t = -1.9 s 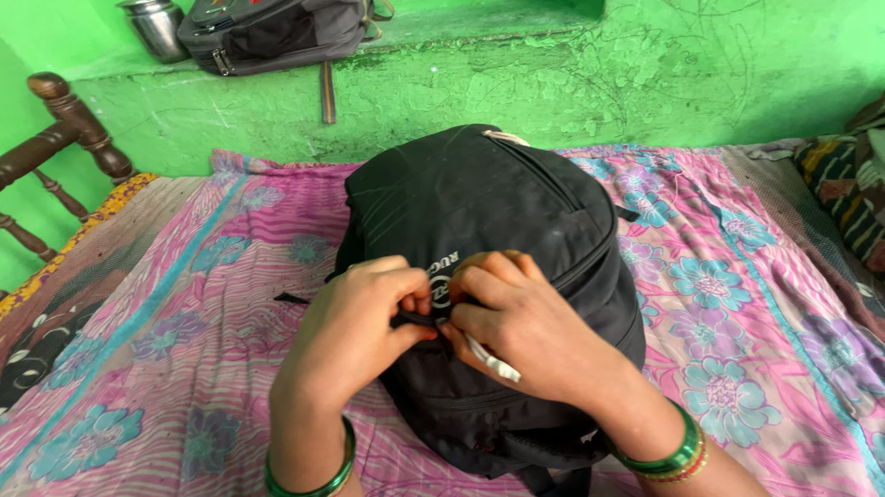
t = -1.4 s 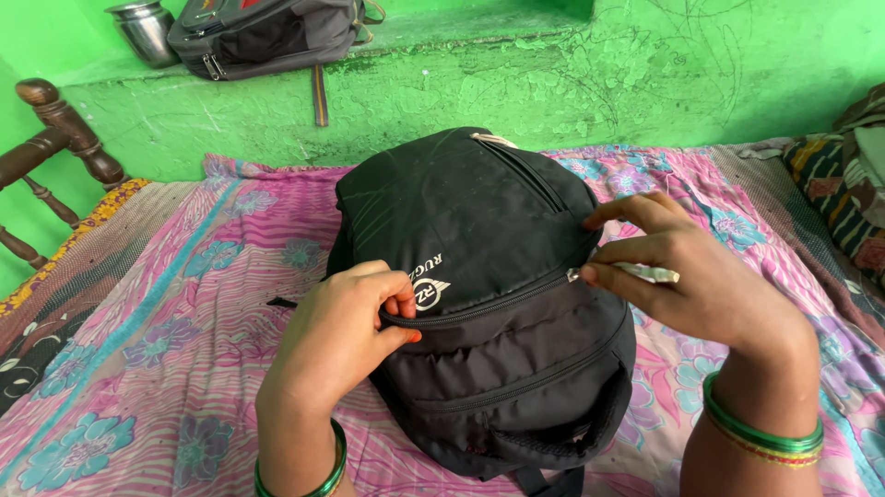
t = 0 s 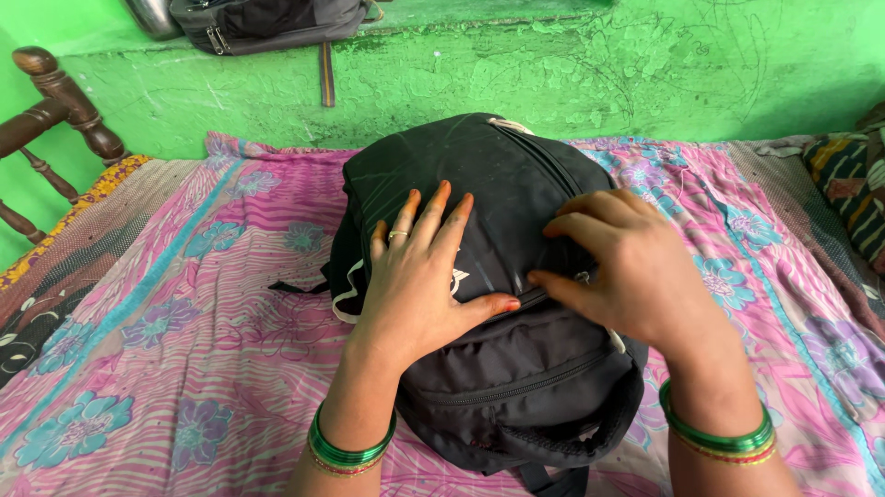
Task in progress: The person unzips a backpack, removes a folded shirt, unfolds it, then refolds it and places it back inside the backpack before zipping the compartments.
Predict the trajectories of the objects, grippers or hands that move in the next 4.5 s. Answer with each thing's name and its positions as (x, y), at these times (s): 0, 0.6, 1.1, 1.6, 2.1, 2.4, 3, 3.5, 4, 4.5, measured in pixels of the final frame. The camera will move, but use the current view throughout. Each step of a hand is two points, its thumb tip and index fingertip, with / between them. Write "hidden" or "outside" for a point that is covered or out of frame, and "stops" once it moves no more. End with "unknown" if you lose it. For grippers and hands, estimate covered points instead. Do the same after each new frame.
black RUGZAK backpack: (491, 290) (485, 289) (490, 287) (487, 287) (493, 283) (493, 283) (482, 288) (477, 286) (466, 283) (467, 290)
left hand: (517, 307)/(464, 198) (504, 305)/(444, 192) (425, 299)/(396, 217) (575, 296)/(566, 236) (562, 280)/(562, 261) (560, 286)/(552, 276) (523, 340)/(483, 293) (535, 295)/(515, 298) (520, 333)/(506, 337) (551, 361)/(551, 374)
right hand: (545, 279)/(556, 232) (541, 268)/(544, 230) (564, 250)/(560, 225) (624, 220)/(635, 227) (586, 282)/(590, 268) (637, 235)/(627, 229) (561, 237)/(556, 234) (562, 252)/(560, 247) (547, 206)/(544, 213) (551, 190)/(550, 204)

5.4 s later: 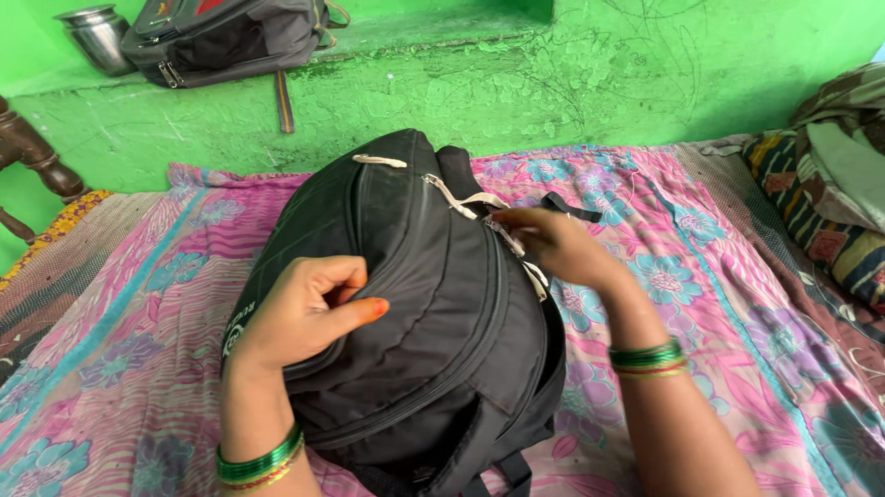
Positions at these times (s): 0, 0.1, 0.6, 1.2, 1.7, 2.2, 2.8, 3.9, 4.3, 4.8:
black RUGZAK backpack: (408, 311) (410, 310) (397, 307) (380, 304) (402, 254) (394, 248) (394, 257) (419, 258) (413, 263) (389, 273)
beige collared shirt: hidden hidden hidden (405, 313) (405, 313) (405, 313) (440, 300) (565, 318) (619, 326) (619, 326)
left hand: (381, 306)/(330, 300) (369, 308)/(320, 301) (353, 299)/(307, 299) (310, 237)/(266, 237) (403, 355)/(408, 266) (408, 253)/(365, 157) (413, 262)/(395, 185) (441, 274)/(423, 194) (417, 271)/(367, 209) (422, 218)/(377, 212)
right hand: (524, 243)/(498, 218) (515, 246)/(489, 214) (526, 345)/(482, 217) (435, 352)/(380, 291) (496, 179)/(512, 167) (450, 237)/(462, 226) (431, 303)/(431, 297) unknown

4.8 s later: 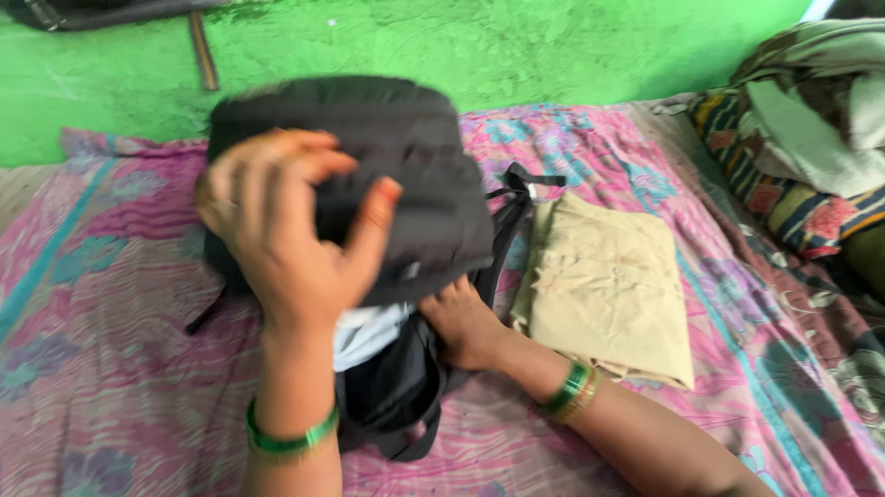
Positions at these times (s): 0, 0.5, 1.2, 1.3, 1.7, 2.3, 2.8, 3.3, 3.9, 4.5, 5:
black RUGZAK backpack: (359, 248) (347, 236) (215, 213) (216, 215) (221, 227) (227, 219) stops
beige collared shirt: (606, 290) (601, 285) (589, 288) (592, 285) (594, 292) (556, 289) (542, 292) (531, 252) (537, 261) (572, 251) (578, 246)
left hand: (399, 183)/(346, 178) (559, 299)/(556, 250) (312, 288)/(316, 250) (339, 281)/(336, 254) (429, 268)/(405, 236) (513, 256)/(503, 229) (486, 256)/(474, 223) (407, 233)/(380, 198) (511, 281)/(493, 238) (506, 281)/(489, 240) (498, 277)/(481, 232)
right hand: (441, 345)/(419, 292) (599, 225)/(626, 199) (590, 242)/(622, 225) (595, 243)/(628, 216) (591, 244)/(637, 216) (536, 218)/(554, 191) (505, 280)/(493, 225) (642, 199)/(634, 171) (531, 256)/(538, 214) (804, 162)/(832, 146) (500, 249)/(497, 223)

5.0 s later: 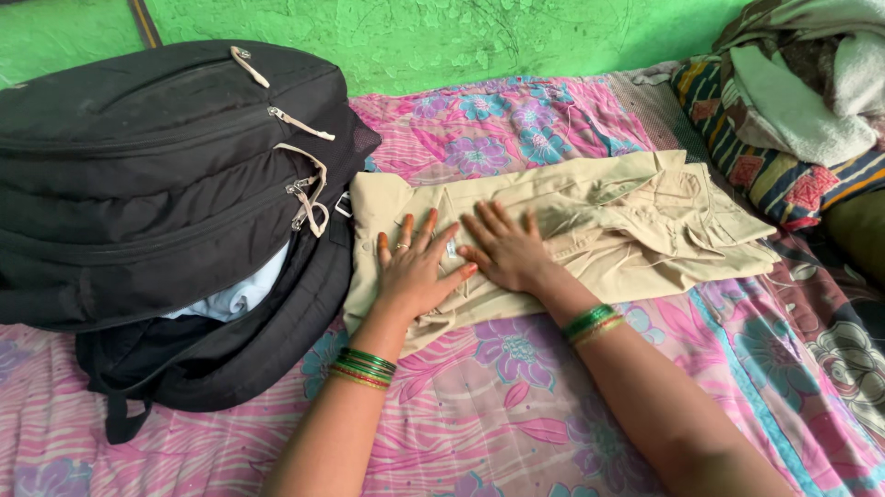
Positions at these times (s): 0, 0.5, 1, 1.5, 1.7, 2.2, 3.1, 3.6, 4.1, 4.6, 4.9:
beige collared shirt: (553, 237) (550, 249) (539, 256) (483, 264) (476, 265) (481, 261) stops
left hand: (474, 272)/(455, 224) (417, 239)/(377, 199) (390, 245)/(372, 203) (337, 243)/(329, 211) (432, 244)/(420, 210) (472, 282)/(451, 231) stops
right hand: (477, 241)/(473, 214) (598, 196)/(625, 172) (553, 198)/(572, 160) (610, 180)/(617, 155) (617, 204)/(619, 177) (627, 209)/(613, 202) (641, 224)/(631, 160) (627, 206)/(622, 186) (645, 213)/(634, 203) (609, 212)/(615, 205) (614, 226)/(599, 201)

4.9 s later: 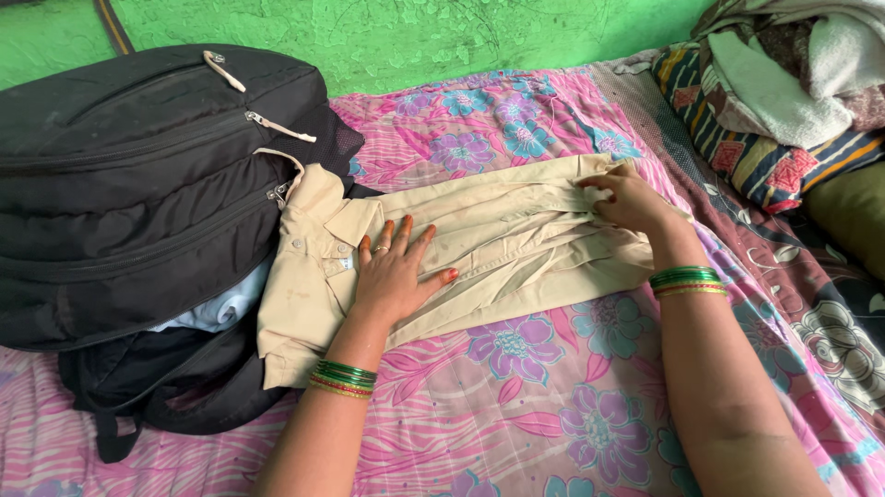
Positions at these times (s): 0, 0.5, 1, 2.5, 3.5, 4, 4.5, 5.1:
right hand: (596, 210)/(580, 185) (561, 196)/(588, 166) (558, 192)/(605, 159) (566, 187)/(596, 158) (529, 199)/(540, 168) (563, 179)/(593, 146) (603, 200)/(664, 188) (626, 212)/(653, 188)

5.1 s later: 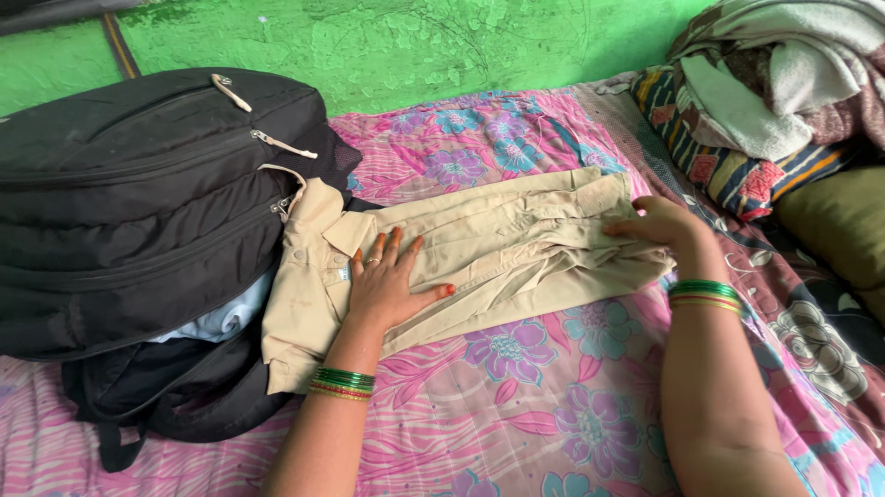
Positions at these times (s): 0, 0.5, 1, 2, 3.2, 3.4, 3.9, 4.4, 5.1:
beige collared shirt: (463, 262) (444, 265) (422, 272) (414, 281) (456, 268) stops
left hand: (452, 294)/(417, 237) (451, 295)/(417, 236) (447, 296)/(413, 238) (472, 223)/(462, 226) (517, 285)/(482, 216) (515, 286)/(478, 218) (440, 254)/(410, 228) (381, 245)/(373, 254) (418, 222)/(399, 196)
right hand: (610, 229)/(635, 206) (575, 197)/(584, 160) (528, 181)/(516, 171) (570, 178)/(548, 189) (492, 234)/(489, 211) (489, 236)/(489, 202) (482, 241)/(490, 204) stops

